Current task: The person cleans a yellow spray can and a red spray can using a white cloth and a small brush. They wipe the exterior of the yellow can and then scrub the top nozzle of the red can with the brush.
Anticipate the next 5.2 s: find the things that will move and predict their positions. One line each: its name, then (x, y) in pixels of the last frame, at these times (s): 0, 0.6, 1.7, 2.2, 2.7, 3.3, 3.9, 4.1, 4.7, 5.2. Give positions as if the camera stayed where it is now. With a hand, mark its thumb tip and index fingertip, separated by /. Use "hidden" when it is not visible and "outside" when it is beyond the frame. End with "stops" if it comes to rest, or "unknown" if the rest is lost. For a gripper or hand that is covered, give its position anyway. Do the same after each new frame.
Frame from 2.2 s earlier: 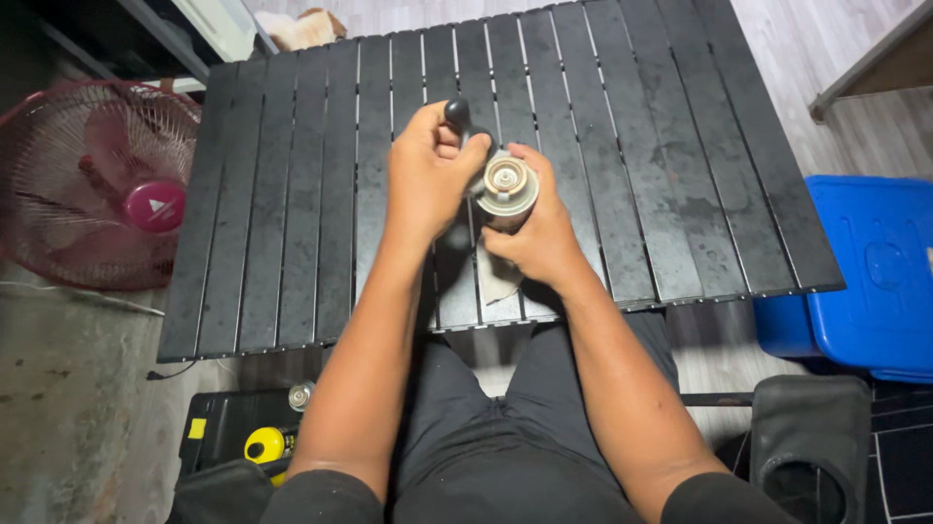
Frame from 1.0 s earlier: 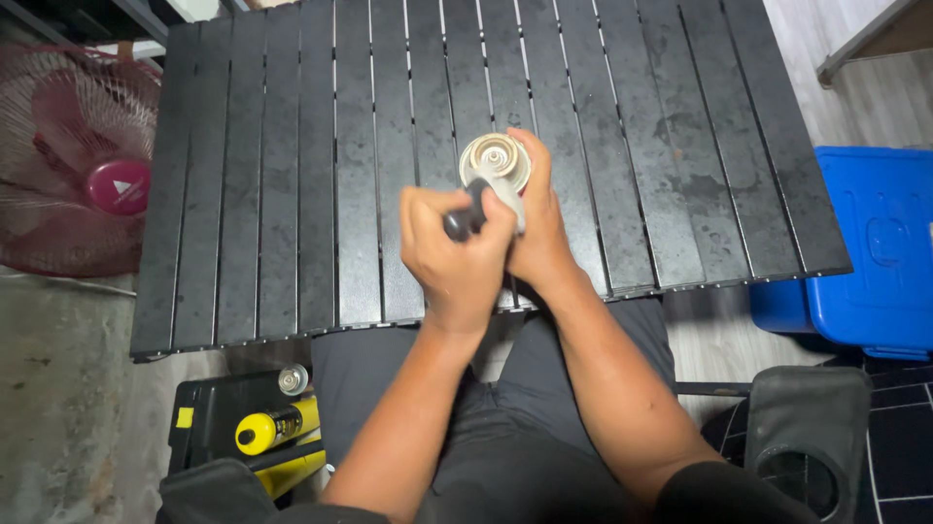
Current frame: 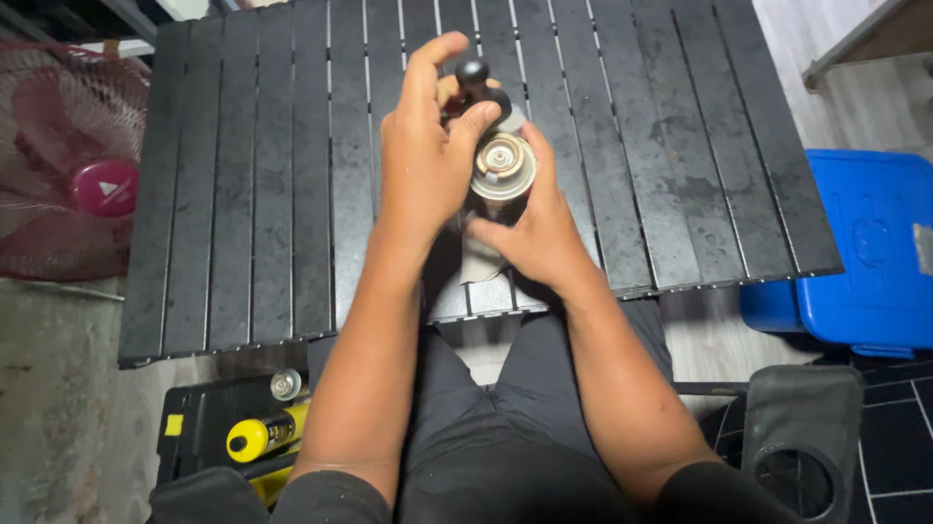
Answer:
red and black spray can: (500, 178) (515, 196) (510, 179) (515, 175) (510, 177) (522, 170) (517, 184) (521, 195) (523, 194) (529, 194)
small black-handled brush: (484, 96) (530, 105) (563, 114) (526, 84) (495, 86) (584, 149) (560, 197) (577, 167) (579, 181) (591, 150)
left hand: (490, 110)/(469, 58) (514, 168)/(476, 73) (452, 121)/(467, 69) (456, 117)/(466, 68) (457, 118)/(465, 66) (500, 138)/(522, 125) (497, 158)/(515, 140) (504, 166)/(513, 147) (511, 171)/(515, 150) (512, 176)/(516, 152)
right hand: (470, 231)/(527, 124) (527, 114)/(530, 72) (552, 111)/(557, 98) (518, 88)/(522, 77) (503, 96)/(509, 77) (564, 128)/(596, 128) (563, 156)/(588, 173) (575, 148)/(601, 169) (574, 165)/(599, 181) (582, 136)/(608, 149)

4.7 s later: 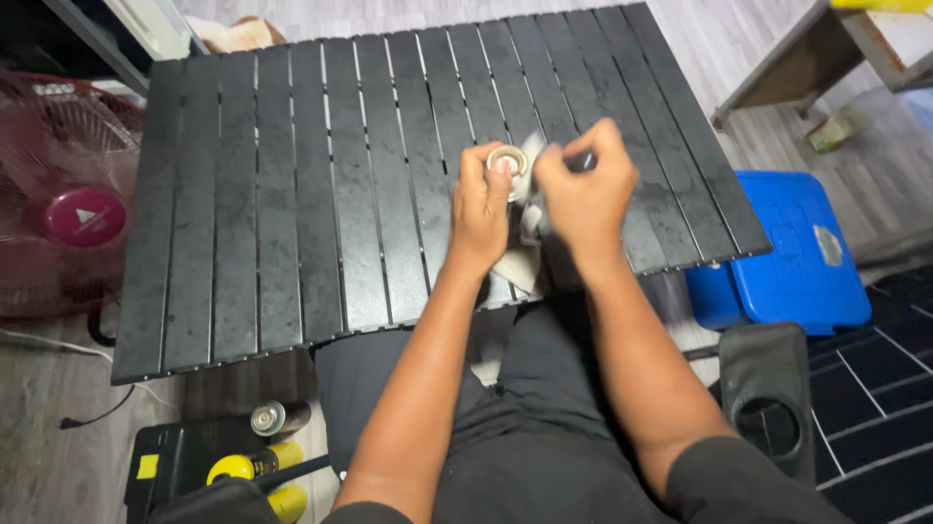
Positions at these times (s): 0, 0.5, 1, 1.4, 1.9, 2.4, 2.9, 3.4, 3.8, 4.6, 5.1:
red and black spray can: (510, 180) (516, 180) (513, 175) (511, 169) (513, 174) (511, 177) (513, 178) (459, 174) (419, 187) (426, 195) (442, 197)
small black-handled brush: (557, 163) (563, 140) (564, 146) (560, 165) (547, 122) (562, 151) (554, 140) (526, 192) (482, 180) (476, 164) (489, 155)
left hand: (501, 159)/(501, 147) (503, 161)/(503, 148) (506, 160)/(502, 147) (505, 155)/(503, 143) (510, 158)/(506, 147) (508, 156)/(505, 149) (507, 161)/(500, 149) (496, 179)/(450, 152) (447, 204)/(400, 166) (451, 216)/(404, 175) (445, 220)/(411, 177)
right hand: (552, 151)/(572, 161) (556, 129)/(577, 138) (560, 135)/(580, 141) (553, 144)/(573, 149) (544, 113)/(560, 119) (549, 139)/(570, 139) (545, 130)/(565, 128) (517, 177)/(537, 177) (475, 173)/(497, 167) (469, 157)/(486, 153) (478, 157)/(500, 150)

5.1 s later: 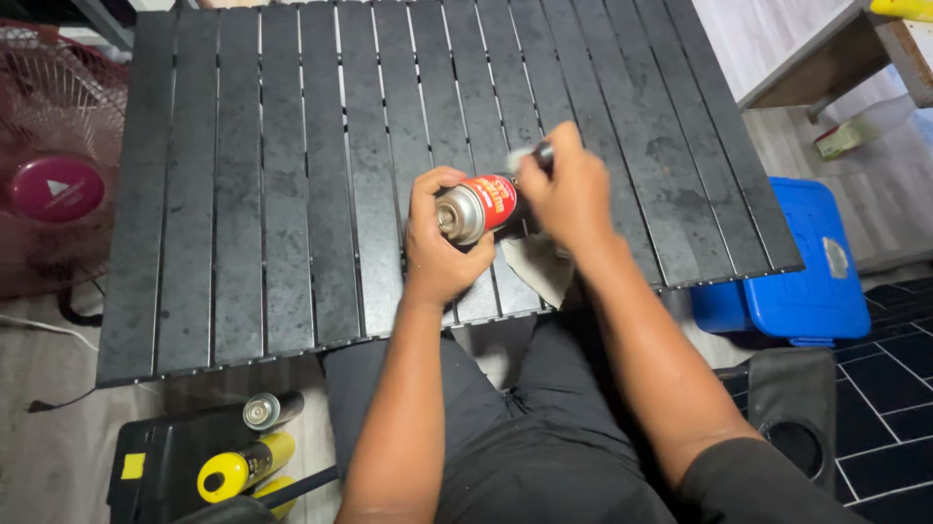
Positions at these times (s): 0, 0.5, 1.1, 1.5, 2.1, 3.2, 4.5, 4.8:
red and black spray can: (483, 205) (469, 224) (490, 210) (479, 212) (493, 195) (495, 198) (509, 186) (508, 199)
small black-handled brush: (532, 159) (505, 190) (540, 164) (526, 181) (565, 157) (538, 171) (516, 193) (544, 171)
left hand: (482, 230)/(450, 181) (477, 243)/(464, 192) (477, 242)/(467, 188) (475, 239)/(459, 191) (489, 231)/(462, 186) (500, 227)/(468, 188) (510, 225)/(486, 181) (513, 225)/(488, 182)
right hand: (520, 160)/(544, 154) (505, 184)/(522, 177) (535, 164)/(553, 162) (521, 185)/(538, 179) (547, 149)/(562, 150) (537, 164)/(549, 164) (524, 180)/(536, 175) (536, 169)/(554, 168)

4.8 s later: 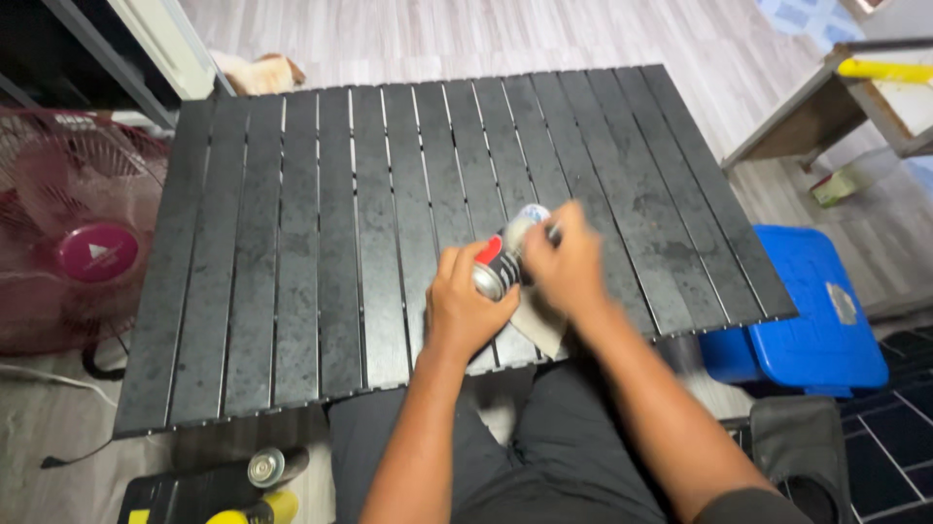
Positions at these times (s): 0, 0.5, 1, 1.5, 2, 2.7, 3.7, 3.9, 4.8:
red and black spray can: (504, 259) (511, 253) (516, 257) (523, 242) (508, 273) (515, 246) (512, 250) (517, 254) (514, 245)
small black-handled brush: (536, 233) (519, 256) (557, 206) (506, 267) (526, 234) (515, 257) (518, 260) (579, 208) (511, 264)
left hand: (510, 282)/(486, 245) (516, 285)/(488, 248) (517, 294)/(492, 249) (519, 297)/(478, 232) (522, 298)/(484, 232) (517, 284)/(486, 246) (517, 287)/(482, 250) (518, 289)/(481, 252) (515, 281)/(474, 248)
right hand: (529, 231)/(546, 231) (528, 241)/(539, 237) (535, 213)/(552, 208) (509, 252)/(521, 247) (524, 228)/(536, 224) (521, 241)/(536, 234) (519, 263)/(526, 254) (563, 205)/(568, 207) (520, 257)/(525, 251)

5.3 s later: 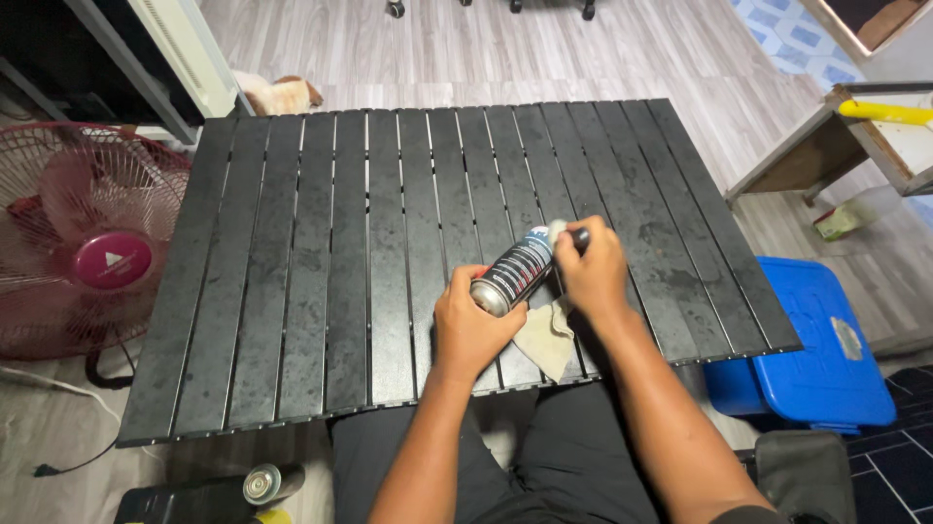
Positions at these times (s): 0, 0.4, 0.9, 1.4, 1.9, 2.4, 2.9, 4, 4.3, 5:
red and black spray can: (516, 272) (512, 280) (515, 268) (517, 271) (523, 264) (537, 272) (536, 279) (512, 350) (513, 354) (522, 384)
small black-handled brush: (570, 237) (540, 254) (521, 273) (571, 231) (531, 288) (624, 231) (547, 385) (587, 443) (572, 361) (600, 321)
left hand: (521, 302)/(482, 266) (520, 305)/(496, 265) (518, 304)/(490, 266) (521, 306)/(488, 270) (524, 302)/(485, 267) (548, 319)/(495, 275) (488, 326)/(476, 299) (529, 375)/(538, 334) (498, 360)/(520, 327) (504, 390)/(511, 325)
right hand: (552, 239)/(563, 237) (532, 259)/(541, 254) (523, 270)/(532, 263) (554, 231)/(561, 231) (538, 272)/(546, 265) (596, 240)/(606, 239) (569, 368)/(576, 346) (576, 448)/(577, 417) (554, 383)/(575, 359) (577, 343)/(603, 325)

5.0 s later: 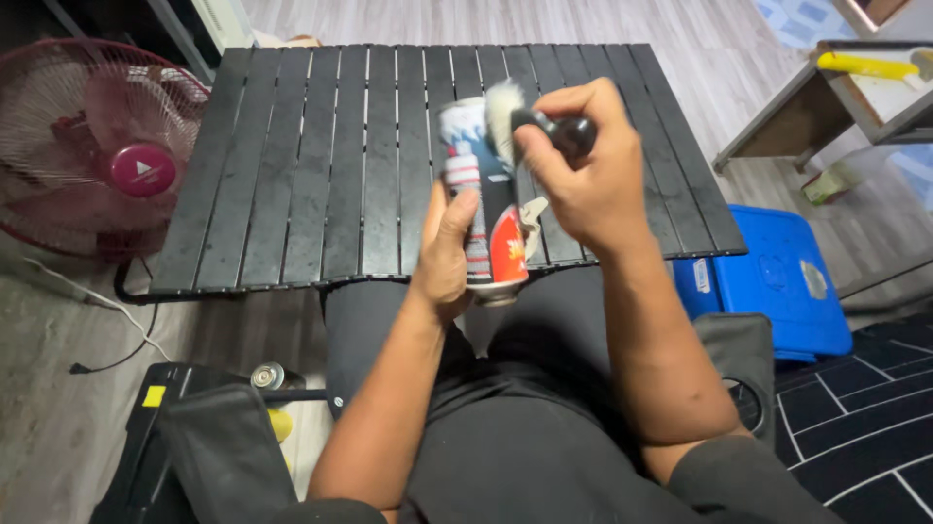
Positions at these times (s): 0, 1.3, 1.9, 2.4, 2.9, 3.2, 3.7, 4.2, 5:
red and black spray can: (484, 201) (475, 227) (490, 231) (492, 222) (478, 234) (487, 222) (503, 215) (493, 227) (485, 224)
small black-handled brush: (539, 128) (496, 206) (479, 211) (531, 173) (480, 197) (514, 177) (551, 175) (528, 184) (492, 200)
left hand: (466, 191)/(479, 160) (466, 193)/(478, 189) (493, 262)/(466, 208) (491, 253)/(452, 203) (487, 251)/(460, 208) (487, 249)/(462, 209) (486, 241)/(463, 208) (483, 255)/(460, 215) (493, 247)/(468, 213)
right hand: (521, 146)/(543, 134) (488, 212)/(498, 196) (481, 219)/(490, 201) (515, 179)/(528, 170) (488, 202)/(498, 191) (508, 186)/(511, 176) (547, 180)/(552, 168) (520, 195)/(521, 183) (502, 212)/(504, 198)

